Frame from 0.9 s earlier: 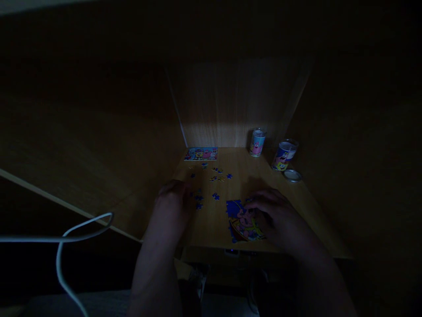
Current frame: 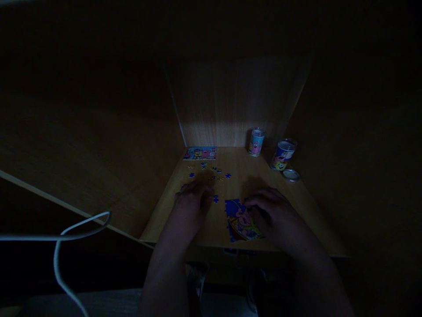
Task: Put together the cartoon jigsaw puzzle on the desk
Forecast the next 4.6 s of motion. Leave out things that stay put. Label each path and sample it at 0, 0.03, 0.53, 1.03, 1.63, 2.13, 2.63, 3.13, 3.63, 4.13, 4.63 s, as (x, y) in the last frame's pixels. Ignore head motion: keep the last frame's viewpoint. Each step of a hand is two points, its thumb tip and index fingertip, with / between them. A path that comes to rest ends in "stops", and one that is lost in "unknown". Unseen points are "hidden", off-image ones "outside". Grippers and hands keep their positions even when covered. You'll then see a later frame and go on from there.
blue jigsaw piece: (183, 188) (183, 188) (183, 188) (183, 188) (183, 188) (183, 188) (183, 189) (201, 195) (223, 203) stops
left hand: (208, 197)/(212, 194) (201, 196)/(206, 192) (168, 203)/(181, 188) (193, 206)/(198, 204) (192, 211)/(197, 214) (167, 210)/(171, 204) (183, 190)/(180, 189) (212, 200)/(215, 201) (221, 202)/(227, 204) stops

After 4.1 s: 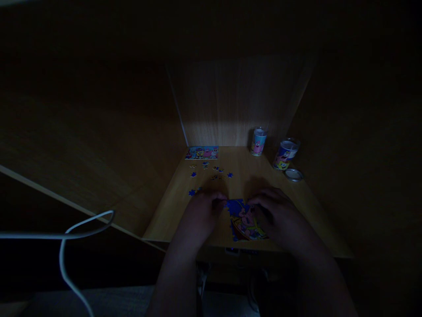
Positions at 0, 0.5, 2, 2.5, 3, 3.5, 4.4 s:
left hand: (224, 202)/(231, 204) (223, 201)/(229, 203) (220, 206)/(224, 203) (221, 205)/(224, 205) (221, 202)/(224, 203) (172, 201)/(183, 190) (194, 205)/(197, 205)
right hand: (257, 209)/(248, 207) (257, 209)/(248, 207) (256, 209)/(248, 207) (257, 209)/(249, 207) (258, 209)/(248, 206) (261, 202)/(253, 201) (268, 199)/(260, 195)

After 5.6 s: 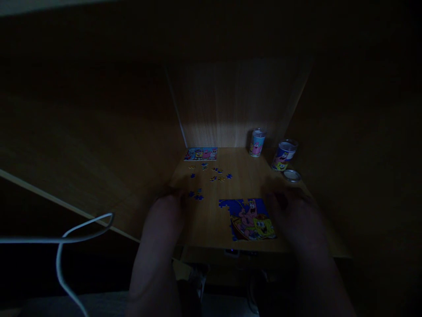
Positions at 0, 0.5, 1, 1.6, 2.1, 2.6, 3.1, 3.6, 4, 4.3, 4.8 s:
blue jigsaw piece: hidden hidden hidden hidden (266, 193) (263, 195) (254, 206) (230, 194) (217, 201) stops
left hand: (182, 201)/(187, 198) (191, 196)/(195, 195) (202, 198)/(207, 198) (202, 197)/(207, 198) (202, 197)/(207, 198) (209, 196)/(214, 198) (249, 209)/(255, 205) (229, 194)/(232, 191) (215, 199)/(218, 201) stops
right hand: (272, 195)/(274, 196) (270, 197)/(274, 199) (268, 196)/(276, 200) (267, 199)/(272, 201) (273, 195)/(269, 194) (270, 196)/(265, 194) (259, 207)/(256, 205) (255, 208)/(251, 207) (254, 211)/(249, 208) stops

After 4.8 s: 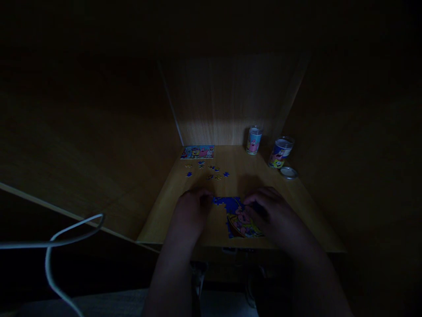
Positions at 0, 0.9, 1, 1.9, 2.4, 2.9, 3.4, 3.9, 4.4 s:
left hand: (209, 198)/(215, 199) (211, 202)/(215, 200) (211, 202)/(215, 201) (192, 192)/(200, 188) (170, 198)/(180, 190) (175, 202)/(188, 193) (207, 209)/(223, 206) (212, 207)/(222, 206) (169, 200)/(181, 187)
right hand: (250, 209)/(246, 208) (247, 210)/(244, 209) (247, 211)/(244, 210) (249, 209)/(245, 207) (256, 200)/(253, 201) (266, 198)/(256, 199) (263, 203)/(252, 204) (263, 202)/(252, 204) (266, 200)/(254, 201)

